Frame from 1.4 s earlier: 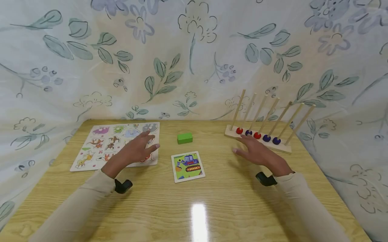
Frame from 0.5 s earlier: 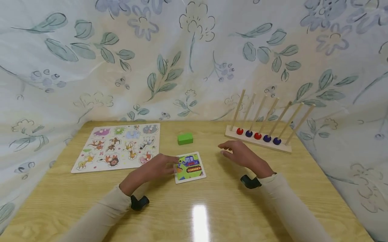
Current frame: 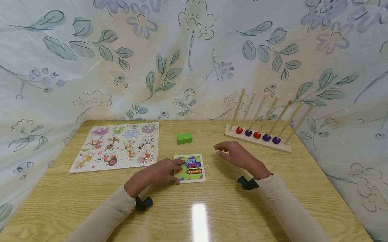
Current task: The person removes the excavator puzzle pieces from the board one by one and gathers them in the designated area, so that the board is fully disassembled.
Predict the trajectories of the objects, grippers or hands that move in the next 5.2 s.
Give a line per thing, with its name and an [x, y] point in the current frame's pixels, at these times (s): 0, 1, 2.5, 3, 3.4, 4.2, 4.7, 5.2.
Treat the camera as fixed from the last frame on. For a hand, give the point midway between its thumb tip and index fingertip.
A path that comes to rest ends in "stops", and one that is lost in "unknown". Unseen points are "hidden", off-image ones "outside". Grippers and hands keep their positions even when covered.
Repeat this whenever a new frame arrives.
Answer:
white square excavator puzzle board: [190, 169] [192, 176] stops
green corner puzzle piece with excavator arm: [181, 161] [181, 161] [184, 167] [183, 168] [183, 168] [184, 166] stops
left hand: [182, 178] [184, 188] stops
right hand: [217, 151] [197, 161] [184, 165] [182, 164] [183, 164] [184, 164] [184, 164] [188, 162]

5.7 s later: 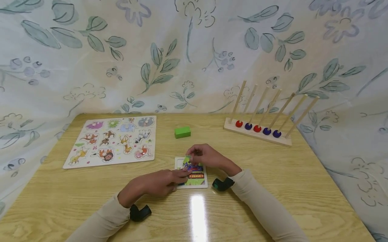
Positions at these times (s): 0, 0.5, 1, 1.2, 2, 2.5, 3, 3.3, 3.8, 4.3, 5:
green corner puzzle piece with excavator arm: [187, 161] [190, 158] [198, 155] [202, 154] [213, 157] stops
right hand: [189, 158] [191, 154] [200, 150] [204, 149] [215, 154] [217, 153] [212, 149] [202, 154] [191, 160] [189, 161] [187, 162]

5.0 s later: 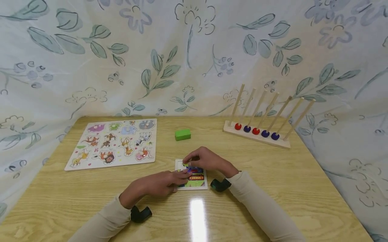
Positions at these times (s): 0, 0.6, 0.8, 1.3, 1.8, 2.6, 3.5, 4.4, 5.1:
green and blue edge puzzle piece: [189, 166] [188, 165] [188, 165] [188, 165] [189, 164] [191, 163] [206, 155] [224, 157] [226, 158]
right hand: [187, 164] [186, 164] [186, 163] [187, 161] [188, 160] [191, 160] [207, 151] [226, 154] [228, 156]

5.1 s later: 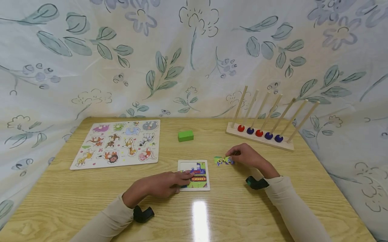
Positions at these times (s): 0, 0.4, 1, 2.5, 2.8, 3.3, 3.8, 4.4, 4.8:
left hand: [187, 186] [187, 186] [189, 186] [197, 187] unknown
right hand: [230, 158] [231, 158] [228, 155] [204, 165] [201, 167] [201, 167] [200, 168] [200, 167] [201, 165]

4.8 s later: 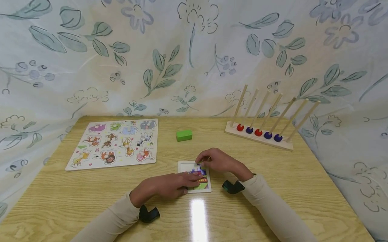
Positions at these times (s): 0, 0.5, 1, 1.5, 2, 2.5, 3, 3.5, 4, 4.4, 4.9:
green corner puzzle piece with blue cab: [201, 167] [201, 166] [200, 167] [209, 164] [223, 160] [232, 159] [237, 160] [239, 160] stops
left hand: [195, 188] [195, 188] [195, 188] [195, 187] [194, 190] [195, 188] [188, 181] [184, 178] stops
right hand: [200, 165] [200, 163] [201, 165] [210, 161] [223, 155] [233, 155] [238, 155] [240, 156] [242, 157] [237, 156] [221, 160]

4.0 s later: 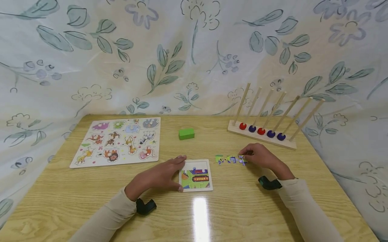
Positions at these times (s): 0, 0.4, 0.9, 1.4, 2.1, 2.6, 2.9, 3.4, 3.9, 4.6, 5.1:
green puzzle piece with orange patch: [186, 175] [186, 175] [186, 175] [186, 175] [186, 175] [186, 176] [186, 176] [186, 176] [187, 176] [189, 175] [202, 168]
right hand: [244, 156] [239, 155] [223, 159] [208, 167] [194, 171] [192, 171] [191, 172] [191, 172] [189, 172] [191, 169] [203, 163]

